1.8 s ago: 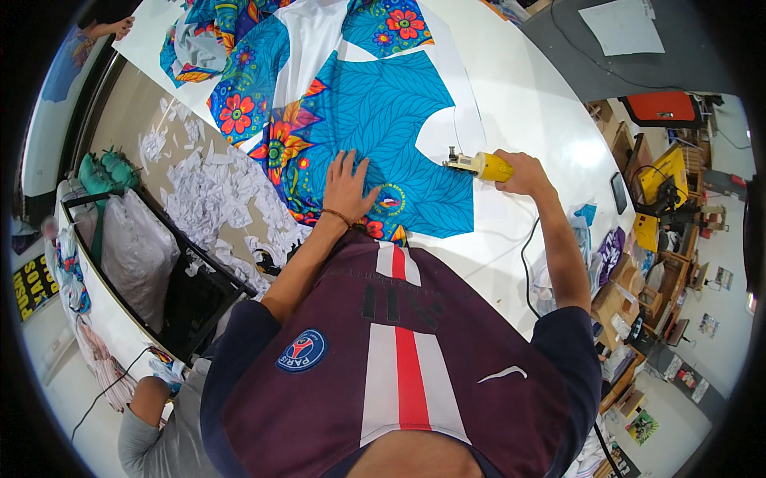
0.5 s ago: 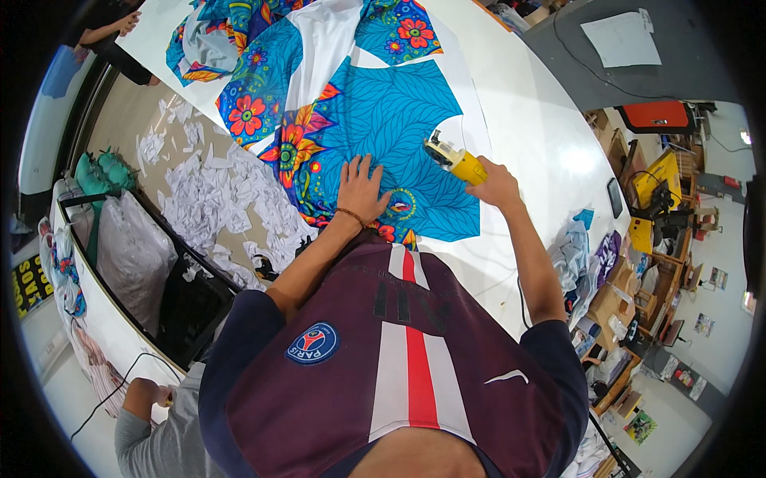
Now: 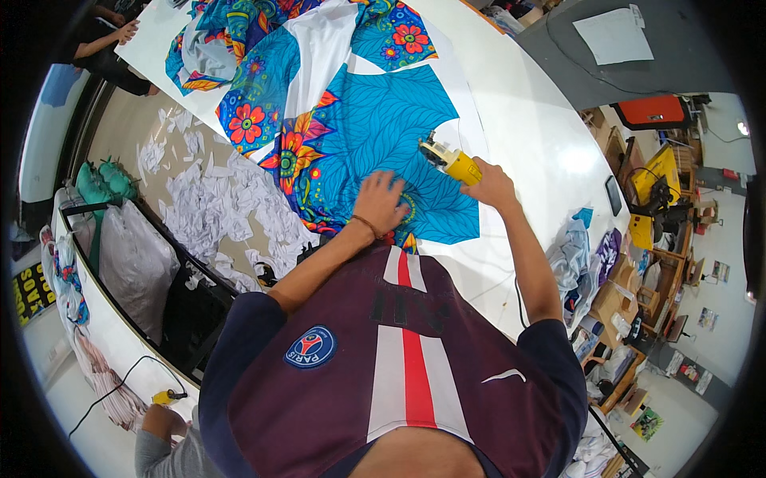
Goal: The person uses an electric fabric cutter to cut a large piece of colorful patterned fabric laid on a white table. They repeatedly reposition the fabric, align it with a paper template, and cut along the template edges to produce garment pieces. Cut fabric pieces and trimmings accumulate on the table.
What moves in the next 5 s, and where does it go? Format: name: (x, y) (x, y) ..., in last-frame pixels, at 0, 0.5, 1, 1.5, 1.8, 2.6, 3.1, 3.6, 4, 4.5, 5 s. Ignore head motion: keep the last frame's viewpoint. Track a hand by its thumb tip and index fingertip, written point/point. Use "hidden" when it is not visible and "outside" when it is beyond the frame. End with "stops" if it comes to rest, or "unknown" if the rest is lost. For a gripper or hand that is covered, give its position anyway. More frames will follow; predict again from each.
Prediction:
yellow electric fabric cutter: (456, 164) (505, 191) (461, 228) (427, 207) (433, 197) (439, 178) (443, 161) (460, 144) (485, 141) (494, 219) (459, 228)
floral printed fabric sheet with white margins: (345, 134) (360, 124) (360, 107) (340, 102) (336, 99) (334, 93) (334, 91) (331, 86) (329, 83) (331, 86) (334, 103)
white fabric offcut: hidden (474, 154) (474, 154) (474, 154) (474, 154) (474, 154) (474, 154) (478, 154) (487, 164) (471, 198) (476, 232)
left hand: (406, 211)/(402, 185) (432, 225)/(434, 214) (344, 177)/(340, 169) (336, 189)/(332, 181) (340, 195)/(330, 182) (344, 196)/(333, 186) (345, 194)/(333, 185) (345, 194)/(335, 185) (355, 190)/(350, 178) (387, 207)/(404, 176) (369, 208)/(375, 190)
right hand: (464, 190)/(473, 169) (511, 215)/(515, 195) (451, 257)/(465, 249) (412, 230)/(436, 230) (417, 219)/(442, 219) (422, 198)/(446, 200) (425, 175)/(449, 183) (441, 149)/(461, 167) (469, 142)/(477, 155) (480, 224)/(487, 225) (450, 251)/(470, 237)

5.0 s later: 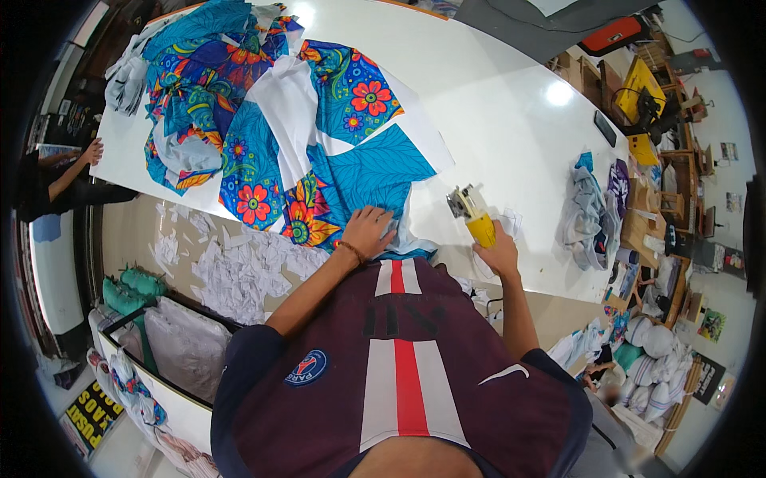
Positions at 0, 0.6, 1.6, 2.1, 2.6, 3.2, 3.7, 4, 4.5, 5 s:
yellow electric fabric cutter: (476, 222) (465, 188) (438, 147) (424, 129) (524, 186) (552, 190) (559, 199) stops
floral printed fabric sheet with white margins: (326, 161) (326, 162) (318, 158) (317, 153) (332, 156) (347, 155) (347, 155) (335, 164) (385, 164) (404, 158)
left hand: (391, 235)/(391, 217) (392, 234)/(389, 227) (393, 234)/(391, 227) (393, 238)/(392, 225) (354, 173)/(347, 163) (451, 250)/(457, 242) (245, 317)/(237, 311) (316, 259)/(307, 246) (369, 226)/(362, 218) (378, 202)/(370, 184)
right hand: (476, 244)/(489, 224) (468, 212)/(479, 186) (444, 171)/(454, 145) (432, 155)/(442, 133) (518, 203)/(520, 195) (544, 198)/(548, 200) (446, 210)/(455, 206) (432, 215)/(433, 203) (438, 225)/(446, 222) (460, 194)/(463, 190)

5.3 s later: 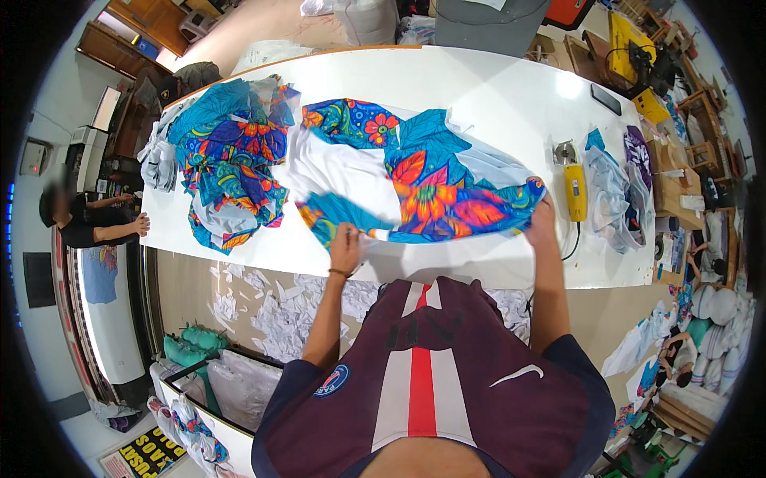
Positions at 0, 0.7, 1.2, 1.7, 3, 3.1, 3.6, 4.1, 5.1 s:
yellow electric fabric cutter: (574, 186) (574, 186) (574, 186) (574, 186) (564, 221) (562, 223) (571, 231) (545, 190) (547, 213)
floral printed fabric sheet with white margins: (407, 185) (404, 149) (390, 91) (404, 138) (423, 154) (421, 154) (423, 160) (418, 161) (409, 163)
left hand: (358, 231)/(355, 233) (210, 115)/(221, 113) (134, 183)/(126, 157) (301, 254)/(306, 231) (363, 235)/(354, 215) (350, 238)/(336, 218) (351, 251)/(324, 221) unknown
right hand: (522, 191)/(522, 185) (577, 69)/(565, 64) (645, 104)/(635, 85) (593, 141)/(586, 128) (559, 213)/(558, 218) (559, 214)/(556, 217) (562, 218)/(565, 225) (531, 188)/(548, 191) (537, 225)/(547, 220)

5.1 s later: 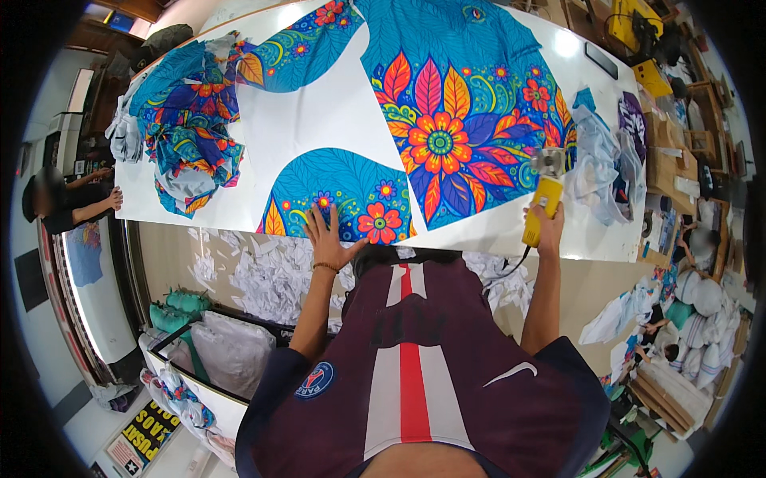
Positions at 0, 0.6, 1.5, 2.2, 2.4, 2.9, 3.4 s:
yellow electric fabric cutter: (546, 197) (454, 276) (447, 264) (426, 217) (421, 199) (406, 152) (384, 101)
floral printed fabric sheet with white margins: (389, 131) (393, 149) (389, 155) (381, 150) (380, 148) (373, 136) (365, 127)
left hand: (367, 242)/(330, 204) (313, 213)/(289, 193) (299, 207)/(276, 196) (298, 206)/(279, 197) stops
right hand: (532, 205)/(543, 199) (453, 298)/(477, 276) (453, 284)/(475, 253) (442, 239)/(461, 206) (439, 221)/(458, 187) (425, 173)/(444, 139) (404, 121)/(421, 89)

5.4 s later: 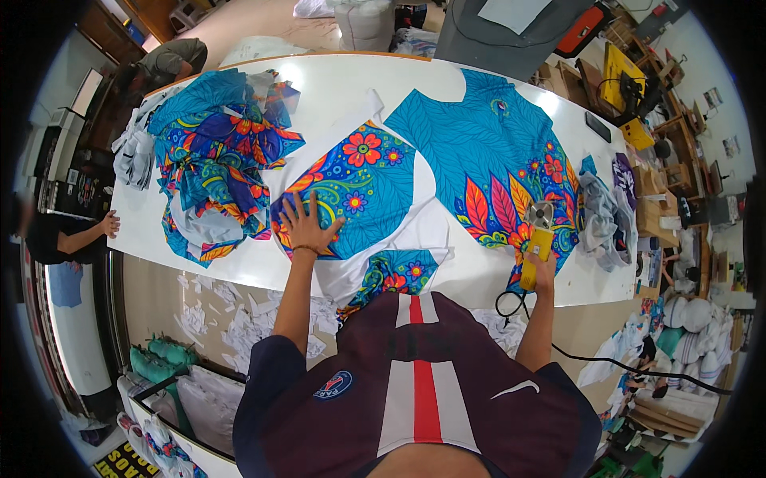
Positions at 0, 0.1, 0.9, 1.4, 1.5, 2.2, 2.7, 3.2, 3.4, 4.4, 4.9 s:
yellow electric fabric cutter: (539, 243) (541, 247) (471, 259) (451, 241) (450, 241) (453, 228) (458, 197) (442, 160) (436, 152) (492, 177) (565, 244)
floral printed fabric sheet with white margins: (365, 213) (365, 218) (354, 216) (354, 217) (354, 218) (355, 218) (354, 213) (350, 216) (352, 215) (353, 210) (344, 216)
left hand: (342, 221)/(312, 192) (346, 233)/(312, 204) (374, 244)/(364, 238) (366, 254)/(358, 244) (366, 254)/(358, 244) (368, 254)/(358, 246) (367, 256)/(358, 247) (366, 261)/(357, 251) (366, 261)/(357, 251) (387, 234)/(377, 215) (482, 197)/(473, 193)
right hand: (528, 253)/(533, 245) (530, 257)/(535, 249) (469, 281)/(483, 266) (452, 262)/(473, 241) (452, 260)/(474, 239) (459, 246)/(478, 226) (467, 220)/(480, 191) (460, 186)/(461, 154) (455, 177)/(453, 144) (490, 200)/(493, 180) (548, 257)/(555, 245)

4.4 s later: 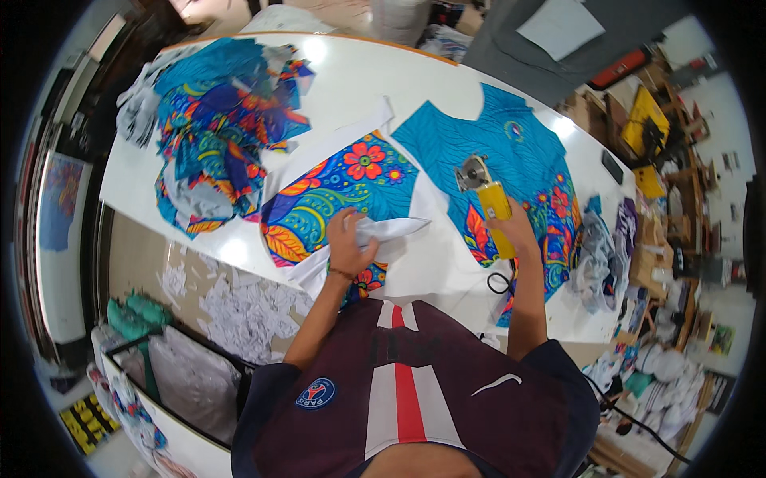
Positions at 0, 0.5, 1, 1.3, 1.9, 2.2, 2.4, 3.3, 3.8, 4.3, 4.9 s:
yellow electric fabric cutter: (491, 204) (552, 285) (532, 273) (532, 252) (562, 243) (562, 243) (562, 243) (562, 243) (562, 238) (563, 234) (536, 251)
floral printed fabric sheet with white margins: (345, 208) (335, 212) (335, 212) (335, 212) (337, 211) (345, 209) (379, 207) (414, 69) (441, 164) (460, 189) (444, 192)
teal floral shirt body panel: (509, 179) (504, 188) (270, 65) (216, 138) stops
left hand: (376, 238)/(368, 217) (479, 217)/(470, 211) (165, 4)/outside (182, 36)/(164, 32) (369, 253)/(349, 238) (377, 262)/(374, 247) (351, 259)/(341, 237) (207, 108)/(211, 88) (376, 227)/(395, 205) (392, 214)/(372, 169) (416, 264)/(394, 217)
right hand: (486, 222)/(493, 202) (533, 290)/(543, 279) (522, 266)/(523, 263) (526, 252)/(526, 252) (493, 210)/(499, 208) (410, 196)/(422, 196) (460, 173)/(453, 178) (604, 87)/(602, 75) (564, 164)/(564, 158) (551, 239)/(559, 243) (523, 250)/(531, 250)

